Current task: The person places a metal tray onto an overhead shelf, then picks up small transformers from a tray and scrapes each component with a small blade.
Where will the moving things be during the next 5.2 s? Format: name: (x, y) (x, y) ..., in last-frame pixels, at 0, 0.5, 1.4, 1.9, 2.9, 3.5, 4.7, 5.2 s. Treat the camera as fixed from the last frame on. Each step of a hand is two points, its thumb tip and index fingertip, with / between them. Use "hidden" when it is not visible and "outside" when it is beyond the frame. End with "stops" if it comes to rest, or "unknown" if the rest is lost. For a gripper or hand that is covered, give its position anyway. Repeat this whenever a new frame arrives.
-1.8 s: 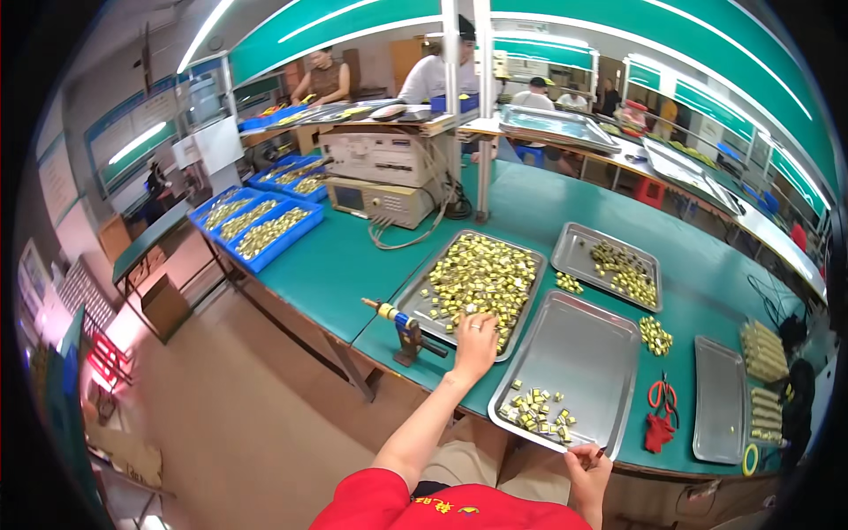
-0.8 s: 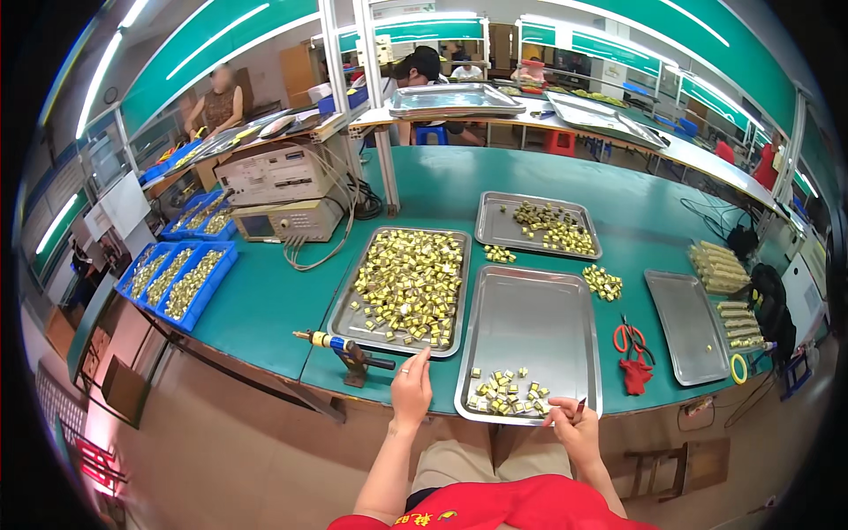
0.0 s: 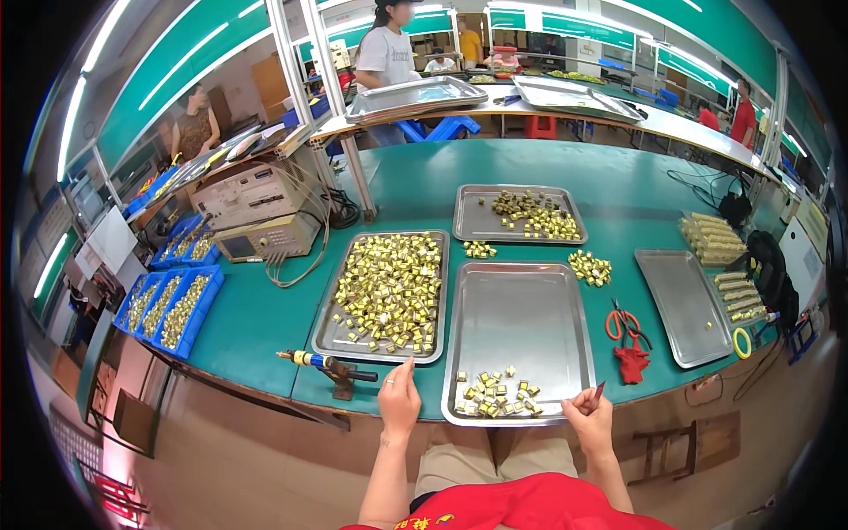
small blade with red handle: (598, 394) (598, 399) (601, 389) (606, 355) hidden hidden hidden hidden
empty metal tray: (416, 98) (416, 98) (416, 98) (416, 98) (416, 98) (412, 99) (396, 104) (418, 98)
right hand: (565, 402)/(576, 409) (560, 411)/(564, 409) (567, 400)/(576, 402) (589, 348)/(580, 350) (518, 182)/(503, 173) (463, 115)/(471, 101) (414, 90)/(431, 92) (332, 125)/(346, 123)

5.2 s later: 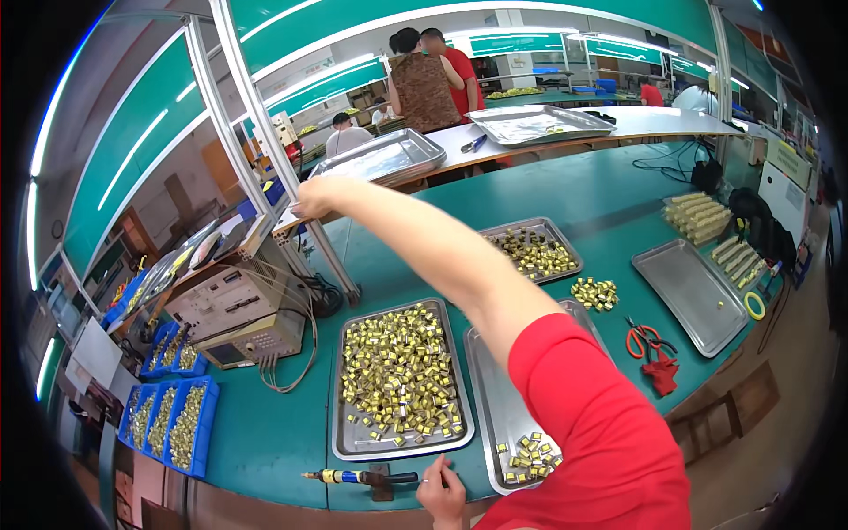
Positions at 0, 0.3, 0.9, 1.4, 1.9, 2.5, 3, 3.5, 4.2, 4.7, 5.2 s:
small blade with red handle: hidden hidden hidden hidden hidden hidden (621, 452) (622, 462) (642, 454) stops
small yellow transformer: hidden hidden hidden hidden (568, 433) (584, 425) (587, 473) (580, 485) (596, 478) stops
left hand: (441, 467)/(442, 457) (443, 463)/(444, 454) (455, 454)/(450, 447) (454, 466)/(456, 450) (507, 488)/(503, 473) (540, 476)/(538, 460) (584, 485)/(583, 468) (577, 494)/(577, 477) (596, 488)/(591, 471) stops
right hand: (291, 214)/(305, 208) (406, 165)/(418, 160) (639, 147)/(644, 132) (630, 413)/(628, 400) (582, 441)/(574, 428) (592, 430)/(591, 422) (598, 475)/(587, 475) (594, 486)/(585, 470) (607, 477)/(601, 463) stops

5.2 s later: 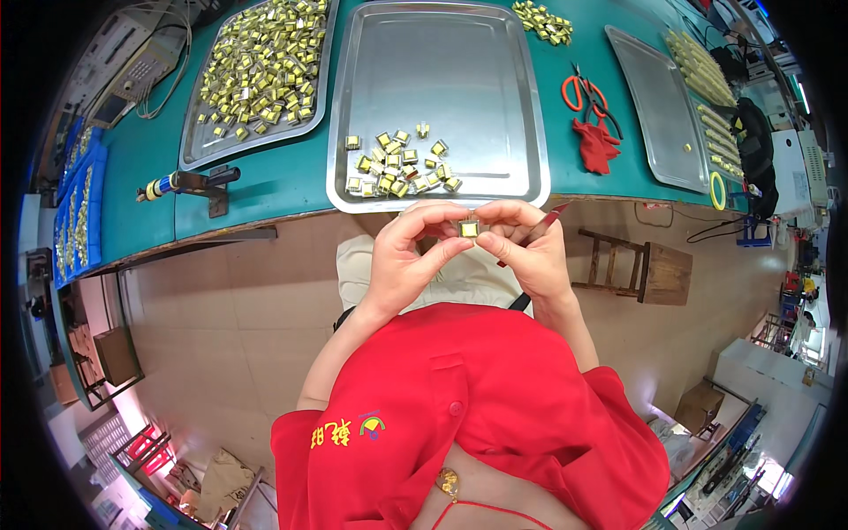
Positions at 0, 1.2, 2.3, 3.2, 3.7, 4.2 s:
small blade with red handle: (541, 228) (536, 231) outside (454, 117) (521, 136) (532, 227)
small yellow transformer: (468, 229) (470, 236) outside hidden hidden hidden
small yellow transformer: hidden hidden hidden (444, 140) (468, 158) (468, 220)
left hand: (465, 245)/(464, 214) (470, 252)/(464, 224) (361, 189)/(359, 172) (404, 187)/(397, 141) (440, 191)/(435, 150) (456, 232)/(462, 208)
right hand: (483, 238)/(482, 211) (485, 243)/(484, 218) outside (451, 146)/(446, 133) (479, 165)/(480, 154) (478, 231)/(482, 213)

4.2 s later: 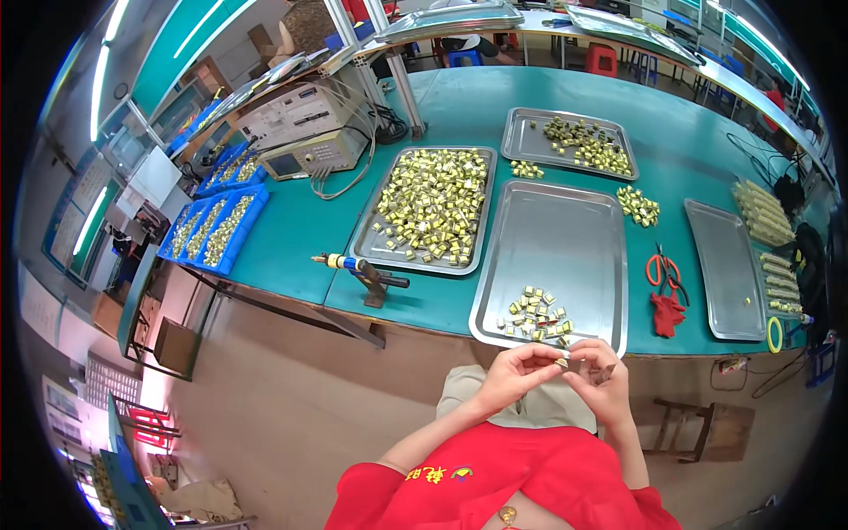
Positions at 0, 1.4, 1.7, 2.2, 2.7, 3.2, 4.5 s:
small blade with red handle: (607, 372) (615, 375) (614, 374) (612, 370) (650, 224) (614, 151) (599, 382)
small yellow transformer: (563, 363) (560, 371) (560, 371) (559, 367) (617, 229) (589, 157) hidden
left hand: (553, 370)/(561, 355) (553, 380)/(556, 358) (552, 380)/(556, 358) (553, 379)/(557, 357) (503, 331)/(505, 314) (498, 336)/(502, 323) (550, 381)/(550, 344)
right hand: (569, 372)/(574, 359) (566, 380)/(568, 361) (565, 381)/(567, 361) (565, 377)/(566, 357) (621, 235)/(623, 226) (593, 157)/(593, 154) (567, 377)/(564, 354)

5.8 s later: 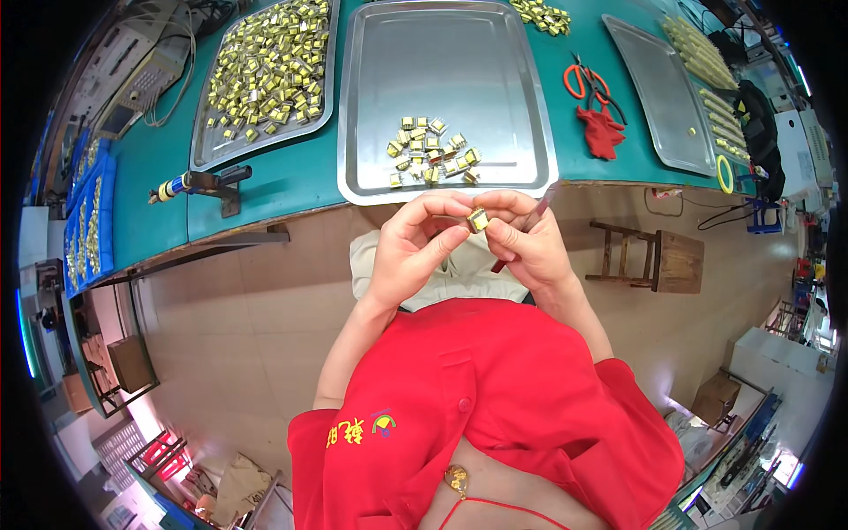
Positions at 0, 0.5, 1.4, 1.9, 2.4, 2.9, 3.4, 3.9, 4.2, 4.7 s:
small blade with red handle: (530, 223) (528, 225) (512, 223) (510, 222) (508, 226) (515, 222) (523, 220) (521, 214) (572, 125) outside
small yellow transformer: (477, 220) (475, 233) (475, 215) (473, 214) (474, 213) (472, 210) (475, 210) (474, 205) (521, 109) outside
left hand: (464, 234)/(464, 214) (462, 238)/(463, 230) (480, 230)/(475, 200) (476, 228)/(475, 201) (477, 229)/(468, 199) (471, 225)/(453, 203) (474, 225)/(463, 206) (469, 216)/(460, 198) (388, 176)/(370, 152) (330, 164)/(328, 149)
right hand: (491, 224)/(478, 199) (487, 236)/(476, 211) (498, 206)/(463, 200) (493, 209)/(468, 203) (493, 208)/(464, 205) (489, 211)/(472, 202) (487, 216)/(480, 203) (483, 208)/(479, 197) (518, 115)/(511, 95) outside

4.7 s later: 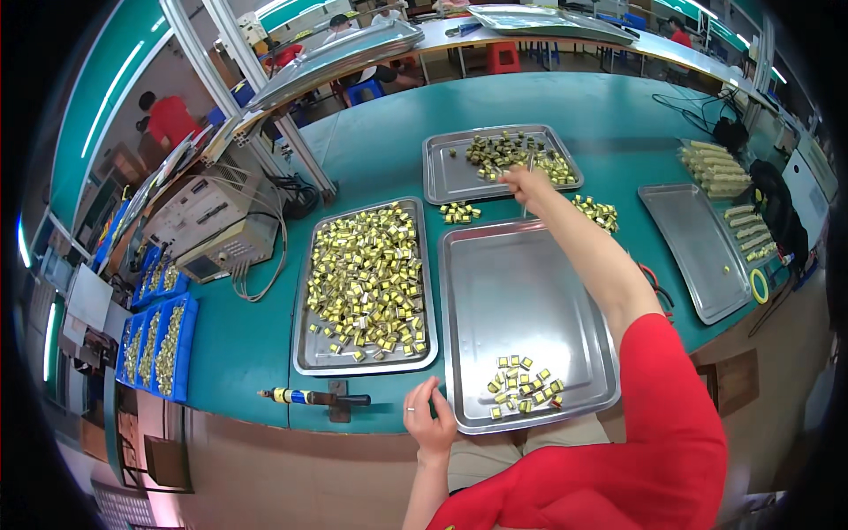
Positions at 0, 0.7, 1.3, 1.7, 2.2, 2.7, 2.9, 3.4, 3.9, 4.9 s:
small blade with red handle: (529, 170) (549, 254) (562, 342) (575, 339) (608, 409) (610, 427) (622, 419) (612, 428) (611, 426) (608, 422)
small yellow transformer: hidden (549, 380) (546, 369) (554, 365) (560, 428) (563, 439) (565, 436) (556, 440) (517, 432) (522, 458)
small yellow transformer: hidden (552, 404) (552, 404) (552, 404) (552, 404) (552, 404) (552, 404) (552, 404) (552, 404) (554, 441)
left hand: (432, 392)/(431, 381) (426, 384)/(420, 370) (469, 409)/(468, 395) (509, 419)/(511, 399) (555, 440)/(557, 419) (560, 450)/(558, 431) (558, 448)/(557, 424) (543, 440)/(551, 416) (511, 437)/(519, 421) (544, 450)/(545, 427)
right hand: (502, 178)/(503, 180) (554, 398)/(555, 373) (549, 372)/(549, 359) (560, 368)/(557, 361) (576, 423)/(564, 418) (572, 444)/(569, 423) (572, 444)/(572, 422) (562, 446)/(564, 425) (570, 414)/(569, 396) (560, 449)/(560, 429)

